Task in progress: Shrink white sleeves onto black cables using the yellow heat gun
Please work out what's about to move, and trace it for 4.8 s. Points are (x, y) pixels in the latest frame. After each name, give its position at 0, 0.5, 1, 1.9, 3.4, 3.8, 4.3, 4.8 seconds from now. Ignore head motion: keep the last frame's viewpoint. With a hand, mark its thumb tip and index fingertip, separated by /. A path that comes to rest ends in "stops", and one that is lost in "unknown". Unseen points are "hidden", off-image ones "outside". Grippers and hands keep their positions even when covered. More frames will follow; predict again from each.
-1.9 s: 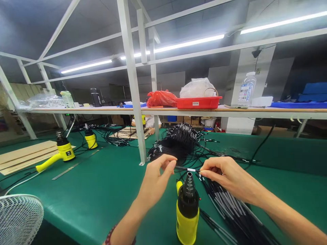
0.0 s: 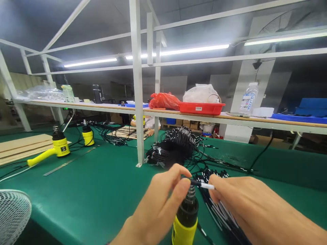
black cable with white sleeve: (205, 186) (193, 183) (193, 179) (192, 178) (191, 178) (191, 177) (192, 177) (208, 160)
left hand: (186, 175)/(190, 185) (182, 174)/(173, 195) (183, 171)/(177, 186) (183, 173)/(178, 184) (181, 170)/(178, 188) (182, 174)/(180, 180) (182, 172)/(180, 181) (175, 166)/(175, 178)
right hand: (212, 192)/(222, 209) (203, 180)/(213, 193) (197, 175)/(209, 186) (197, 176)/(208, 184) (199, 179)/(203, 188) (200, 181)/(207, 187) (200, 180)/(207, 189) (214, 164)/(218, 174)

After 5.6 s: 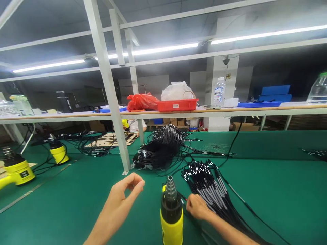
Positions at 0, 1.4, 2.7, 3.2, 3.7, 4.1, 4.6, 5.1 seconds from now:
black cable with white sleeve: (184, 198) (174, 191) (171, 177) (170, 177) (170, 178) (171, 176) (170, 178) (189, 152)
left hand: (145, 181)/(141, 191) (160, 185)/(156, 208) (159, 174)/(158, 183) (160, 174)/(159, 186) (159, 171)/(157, 191) (160, 175)/(159, 182) (157, 170)/(154, 192) (152, 170)/(153, 174)
right hand: (183, 205)/(186, 205) (177, 186)/(193, 205) (177, 175)/(183, 186) (178, 176)/(182, 186) (178, 177)/(182, 187) (180, 177)/(182, 183) (178, 176)/(184, 190) (194, 159)/(196, 164)

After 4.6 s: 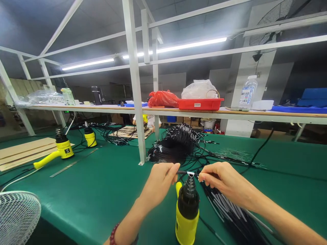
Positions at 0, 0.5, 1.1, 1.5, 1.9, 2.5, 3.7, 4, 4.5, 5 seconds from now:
black cable with white sleeve: (191, 173) (209, 152) hidden hidden hidden hidden hidden hidden hidden hidden
black cable with white sleeve: (211, 229) (211, 229) (198, 194) (216, 170) (190, 182) (191, 174) stops
left hand: (179, 163)/(175, 183) (175, 162)/(175, 166) (165, 173)/(160, 179) (166, 169)/(162, 179) (179, 172)/(178, 194) (183, 169)/(179, 186) (183, 168)/(179, 180) (182, 167)/(179, 182) (182, 169)/(180, 175) (181, 167)/(178, 180)
right hand: (199, 172)/(205, 187) (215, 159)/(215, 165) (197, 205)/(199, 205) (216, 170)/(219, 183) (201, 178)/(210, 200) (199, 171)/(209, 180) (199, 171)/(204, 182) (198, 173)/(204, 183) stops

